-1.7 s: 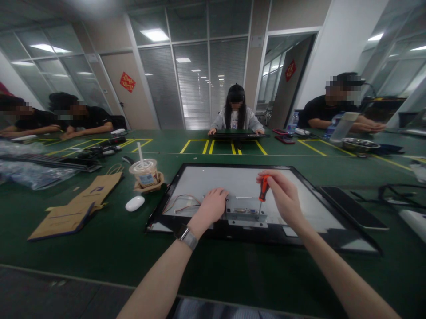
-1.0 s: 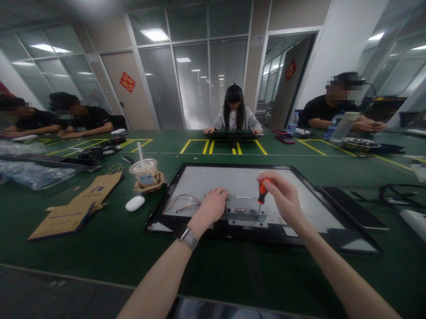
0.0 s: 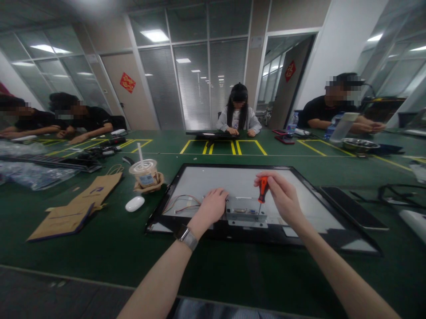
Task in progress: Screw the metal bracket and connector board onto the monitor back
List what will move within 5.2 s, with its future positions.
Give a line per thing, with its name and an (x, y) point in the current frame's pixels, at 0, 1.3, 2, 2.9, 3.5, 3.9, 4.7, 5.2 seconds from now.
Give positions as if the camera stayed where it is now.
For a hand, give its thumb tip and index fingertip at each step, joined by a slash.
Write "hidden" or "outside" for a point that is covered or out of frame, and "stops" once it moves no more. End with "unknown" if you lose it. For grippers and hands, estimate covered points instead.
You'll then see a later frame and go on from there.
orange and black screwdriver: (262, 193) (260, 194) (257, 194) (247, 195) stops
right hand: (267, 178)/(257, 179) (257, 185)/(254, 180) (257, 187)/(250, 178) (251, 188)/(252, 177) (250, 191)/(250, 181) (249, 192)/(244, 181) (257, 187)/(252, 190) (258, 184)/(249, 190)

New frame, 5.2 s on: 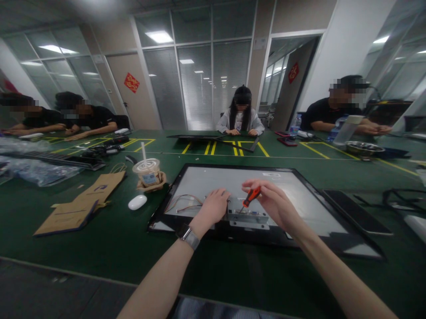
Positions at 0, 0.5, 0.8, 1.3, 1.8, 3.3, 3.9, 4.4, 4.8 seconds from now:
right hand: (260, 185)/(252, 191) (255, 188)/(252, 187) (261, 184)/(251, 180) (256, 187)/(254, 186) (254, 190)/(252, 188) (261, 186)/(254, 188) (259, 189)/(253, 189) (256, 191)/(250, 188) (259, 187)/(250, 181)

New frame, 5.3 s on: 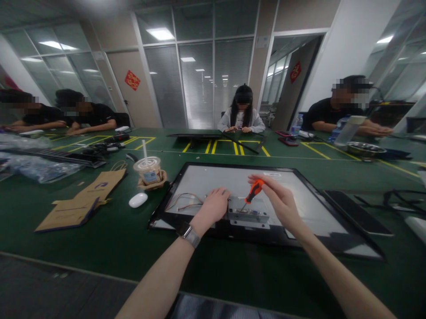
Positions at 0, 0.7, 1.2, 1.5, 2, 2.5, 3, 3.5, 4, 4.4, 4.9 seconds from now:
right hand: (261, 185)/(251, 178) (258, 187)/(250, 174) (258, 188)/(250, 175) (257, 187)/(250, 178) (259, 187)/(250, 179) (260, 185)/(250, 180) (258, 187)/(250, 182) (256, 189)/(250, 186) (262, 185)/(254, 186) (261, 184)/(254, 181) (260, 186)/(250, 180)

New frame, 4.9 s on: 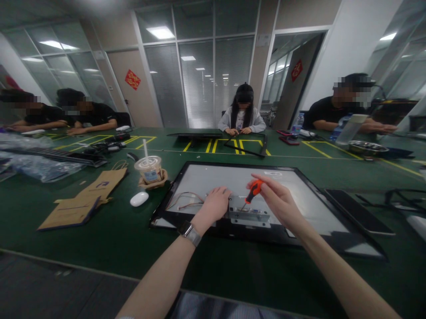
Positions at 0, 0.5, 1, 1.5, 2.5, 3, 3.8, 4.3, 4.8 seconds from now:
right hand: (260, 185)/(251, 179) (262, 184)/(254, 179) (262, 185)/(254, 181) (261, 184)/(253, 179) (262, 187)/(256, 186) (261, 184)/(253, 180) (258, 186)/(252, 178) (257, 188)/(252, 180) (257, 187)/(250, 182)

